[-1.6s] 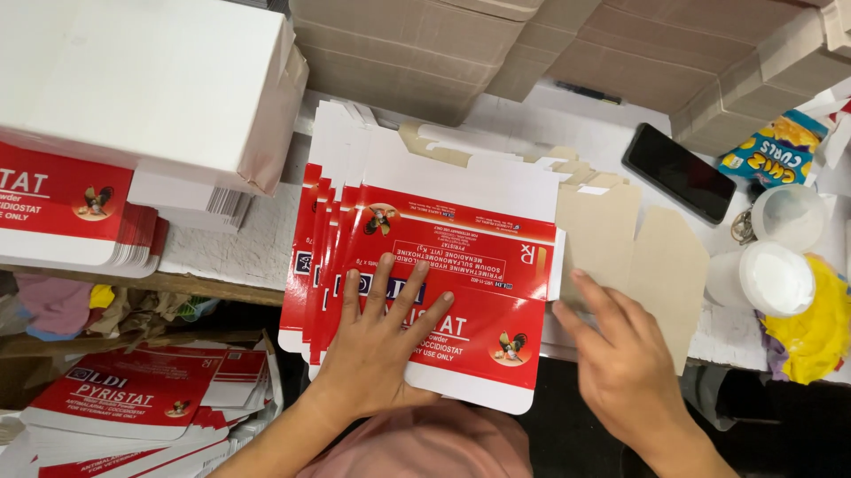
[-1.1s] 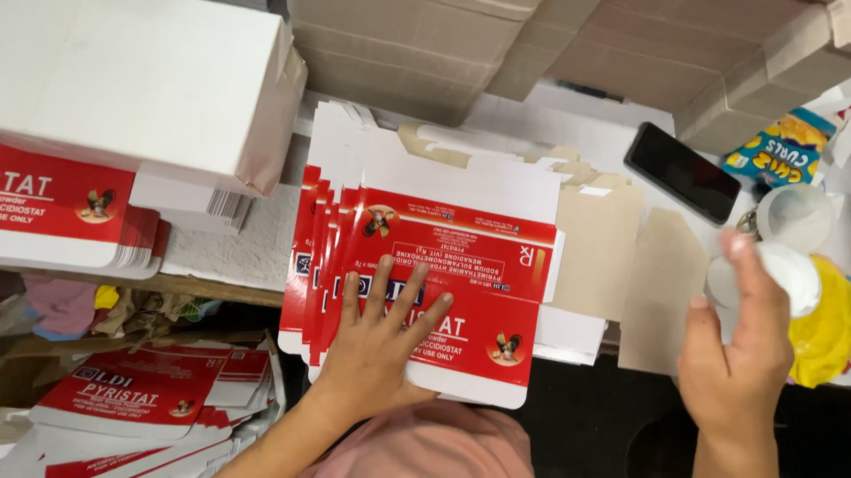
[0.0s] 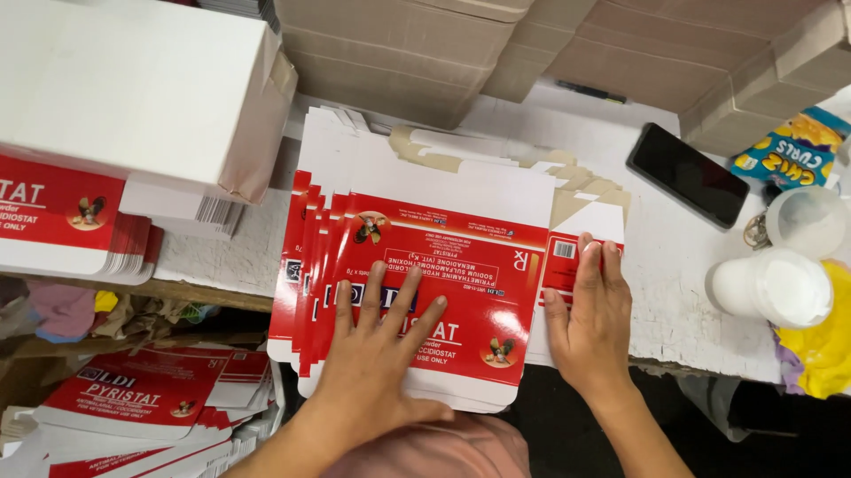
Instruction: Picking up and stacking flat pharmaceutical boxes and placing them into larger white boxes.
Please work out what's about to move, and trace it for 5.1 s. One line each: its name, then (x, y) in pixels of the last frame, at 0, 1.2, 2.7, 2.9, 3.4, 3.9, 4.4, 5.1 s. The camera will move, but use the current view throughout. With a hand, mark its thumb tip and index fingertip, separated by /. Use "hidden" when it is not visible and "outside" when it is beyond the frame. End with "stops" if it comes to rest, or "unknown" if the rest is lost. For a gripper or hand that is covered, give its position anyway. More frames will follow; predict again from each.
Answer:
stack of flat red Pyristat cartons: (443, 276) (441, 277) (442, 273) (445, 271) (448, 269) (439, 273) (443, 276) (464, 285)
left hand: (451, 406)/(444, 299) (548, 324)/(556, 263) (550, 323)/(560, 262) (549, 320)/(560, 261) (550, 322)/(559, 261) (546, 298)/(544, 234) (426, 341)/(411, 283) (378, 283)/(335, 223)
right hand: (549, 291)/(596, 242) (758, 335)/(841, 314) (791, 373)/(812, 366) (803, 377)/(804, 374) (683, 309)/(767, 281) (557, 273)/(599, 223) (555, 273)/(619, 221) (579, 267)/(649, 226)

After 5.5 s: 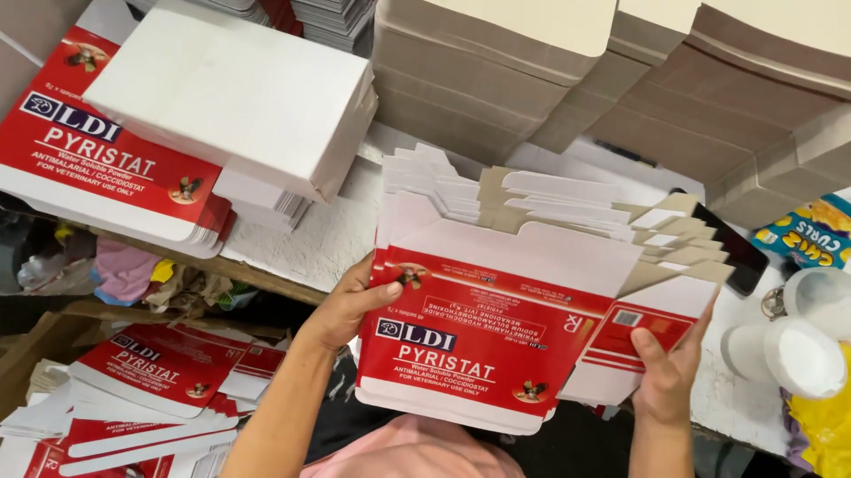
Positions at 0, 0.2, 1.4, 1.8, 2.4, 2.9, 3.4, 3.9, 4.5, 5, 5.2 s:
stack of flat red Pyristat cartons: (512, 303) (519, 310) (512, 313) (524, 323) (579, 345) (505, 314) (504, 303) (543, 241) (562, 160) (538, 155) (541, 147)
flat red Pyristat carton: hidden hidden (365, 319) (308, 306) (354, 218) (502, 302) hidden hidden hidden hidden hidden
left hand: (397, 287)/(411, 257) (389, 302)/(408, 280) (407, 237)/(413, 230) (222, 270)/(264, 278) (169, 168)/(191, 170) (427, 241)/(423, 235) (429, 270)/(373, 210) (444, 236)/(386, 152) (415, 229)/(387, 72) (423, 204)/(409, 104) (433, 213)/(408, 127)
right hand: (634, 328)/(702, 281) (649, 342)/(689, 288) (659, 330)/(645, 297) (651, 323)/(644, 285) (606, 302)/(662, 269) (655, 296)/(633, 266) (611, 325)/(664, 263) (662, 309)/(703, 254) (678, 249)/(674, 230) (649, 212)/(654, 180) (625, 221)/(648, 173)

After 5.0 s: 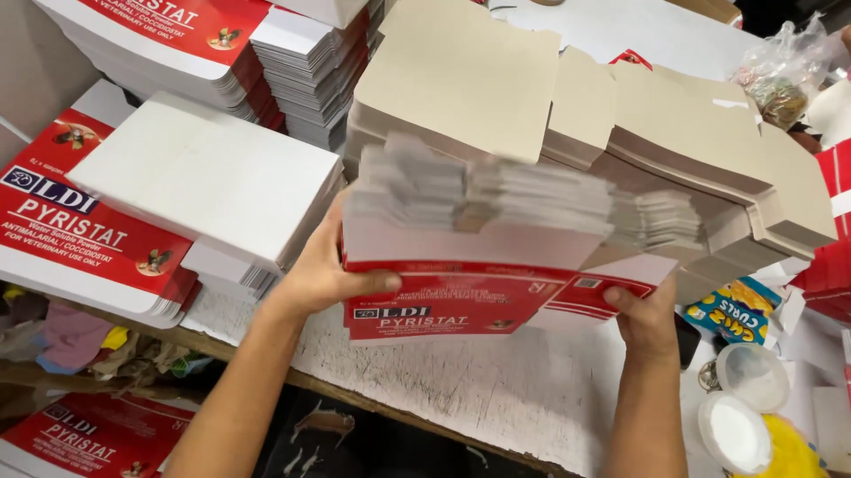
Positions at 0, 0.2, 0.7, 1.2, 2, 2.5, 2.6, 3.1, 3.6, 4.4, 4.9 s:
stack of flat red Pyristat cartons: (503, 246) (504, 240) (551, 251) (518, 203) (537, 213) (522, 209) (510, 205) (511, 205) (511, 203) (548, 274) (540, 290)
left hand: (397, 291)/(388, 199) (405, 300)/(387, 218) (404, 273)/(385, 213) (402, 266)/(369, 180) (510, 286)/(471, 106) (498, 307)/(495, 175) (420, 303)/(333, 232) (405, 260)/(344, 142) (409, 243)/(372, 131) (413, 334)/(385, 204) (405, 317)/(407, 253)
right hand: (603, 298)/(606, 268) (582, 307)/(600, 263) (624, 328)/(649, 285) (577, 304)/(592, 274) (584, 297)/(612, 250) (583, 266)/(623, 230) (582, 267)/(624, 228) (588, 277)/(601, 248) (585, 270)/(595, 236) (613, 379)/(624, 344) (601, 363)/(651, 299)

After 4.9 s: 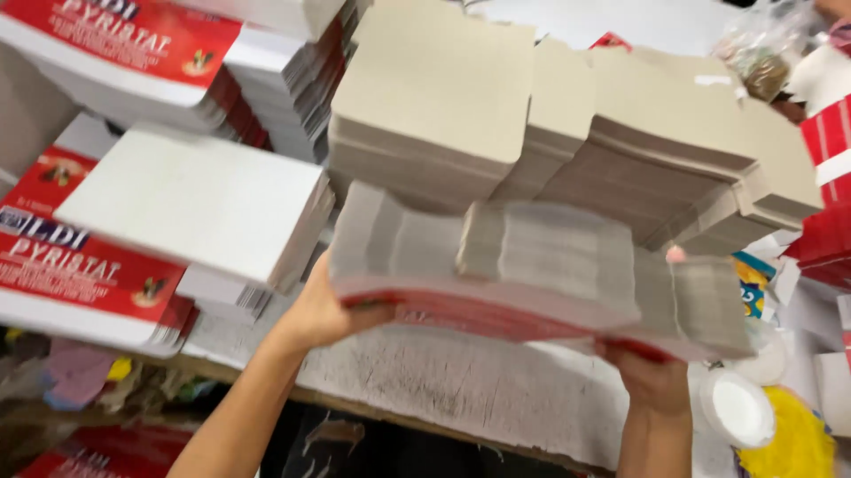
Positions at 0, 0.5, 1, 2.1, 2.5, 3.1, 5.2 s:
stack of flat red Pyristat cartons: (532, 276) (523, 254) (520, 246) (531, 295) (517, 285) (443, 370) hidden
white wrapped box: (195, 203) (195, 203) (195, 203) (195, 203) (195, 203) (195, 203) (235, 194)
left hand: (398, 314)/(395, 249) (382, 281)/(381, 245) (345, 227)/(379, 208) (393, 334)/(388, 241) (392, 315)/(384, 269) (354, 345)/(330, 307) unknown
right hand: (598, 345)/(645, 278) (633, 338)/(631, 315) (682, 314)/(691, 255) (591, 359)/(658, 266) (591, 352)/(615, 298) (535, 366)/(560, 314) (304, 185)/(310, 194)

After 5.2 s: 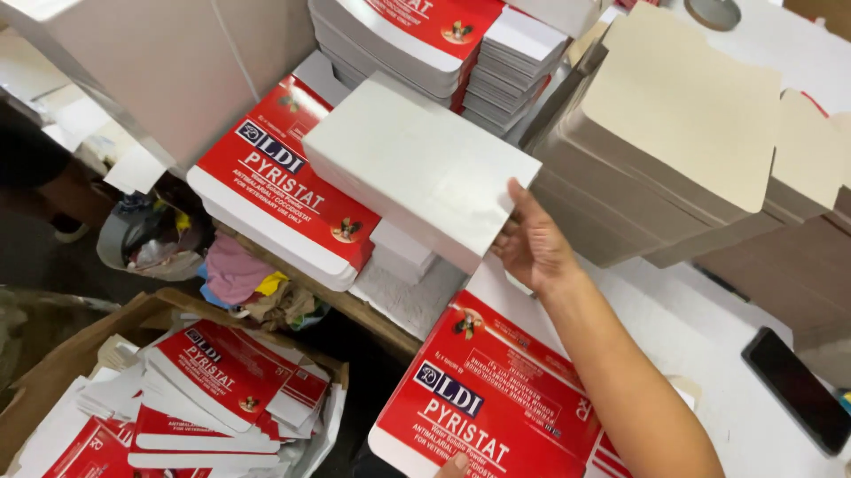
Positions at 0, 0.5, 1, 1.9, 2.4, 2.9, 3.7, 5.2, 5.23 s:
stack of flat red Pyristat cartons: hidden hidden (521, 404) (503, 405) (506, 415) (482, 395) (328, 151) (317, 148) (316, 146)
white wrapped box: (422, 169) (428, 156) (779, 147) (769, 137) stops
right hand: (515, 183)/(494, 189) (521, 186)/(501, 179) outside outside/(645, 472) unknown

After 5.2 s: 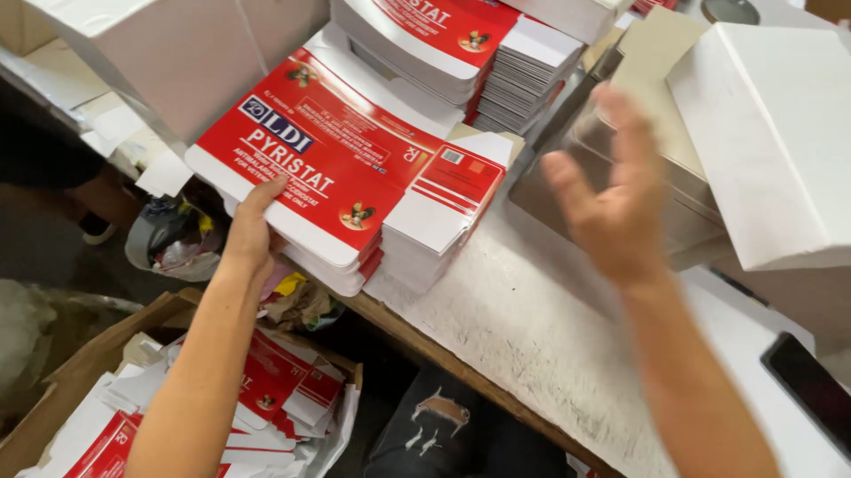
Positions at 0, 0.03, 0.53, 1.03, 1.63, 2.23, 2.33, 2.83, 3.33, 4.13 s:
stack of flat red Pyristat cartons: (346, 159) (345, 157) (346, 157) (353, 152) (347, 151) (317, 161) (308, 164) (315, 170) (310, 182) (310, 182)
white wrapped box: (774, 143) (774, 143) (760, 153) (776, 146) (773, 164) (515, 156) (470, 165) (446, 153) (432, 160) (432, 160)
unfolded beige carton blank: hidden hidden hidden hidden hidden hidden hidden (713, 118) (713, 118) (564, 411)
left hand: (278, 182)/(293, 177) (278, 183)/(292, 178) (276, 182)/(292, 181) (286, 179)/(302, 177) (277, 179)/(291, 179) (279, 184)/(290, 184) (280, 183)/(290, 182) (273, 184)/(286, 183) (288, 318)/(244, 292) (559, 381)/(579, 357)
right hand: (566, 151)/(618, 92) (580, 150)/(647, 81) (722, 107)/(756, 76) outside outside/(834, 207) (649, 214)/(615, 195) (567, 208)/(550, 189) (546, 175)/(514, 183) (731, 213)/(759, 172) (625, 461)/(648, 418)

